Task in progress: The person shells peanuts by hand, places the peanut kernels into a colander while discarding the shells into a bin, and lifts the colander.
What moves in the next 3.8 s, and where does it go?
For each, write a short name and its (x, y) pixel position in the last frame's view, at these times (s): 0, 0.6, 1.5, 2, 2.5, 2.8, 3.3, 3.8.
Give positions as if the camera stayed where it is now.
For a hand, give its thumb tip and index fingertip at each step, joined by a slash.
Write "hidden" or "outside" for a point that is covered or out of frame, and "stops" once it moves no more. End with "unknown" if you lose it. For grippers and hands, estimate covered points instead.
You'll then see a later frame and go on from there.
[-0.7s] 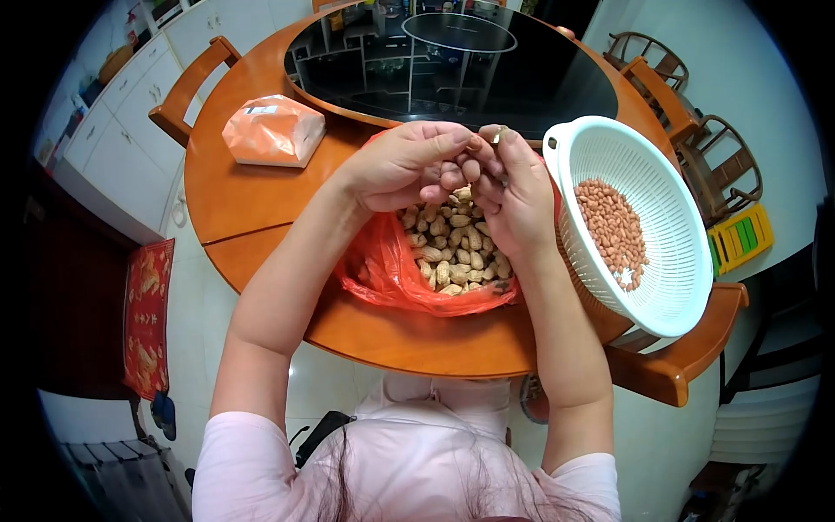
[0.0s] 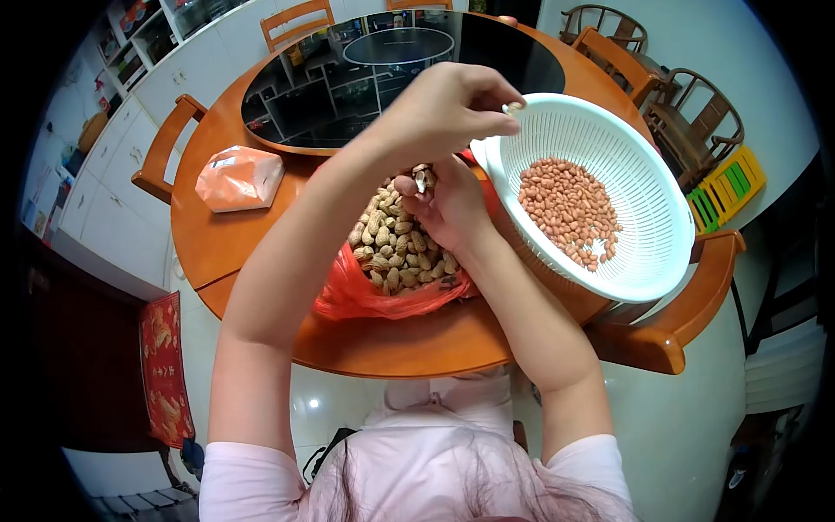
white plastic colander with peanut kernels: (586, 196) (586, 196) (584, 184) (570, 83) (529, 82) (509, 102) (506, 110) (495, 111)
phone in a pink case: hidden hidden hidden (652, 152) hidden hidden hidden (612, 70)
left hand: (514, 126)/(514, 107) (383, 152)/(393, 128) (542, 222)/(546, 206) (481, 110)/(468, 71) (419, 101)/(409, 88) (411, 115)/(401, 104) (396, 115)/(385, 108) (390, 121)/(386, 111)
right hand: (431, 141)/(414, 149) (431, 129)/(402, 147) (756, 326)/(761, 292) (678, 150)/(672, 146) (649, 124)/(651, 119) (650, 155)/(651, 137) (640, 131)/(640, 122) (631, 87)/(636, 91)

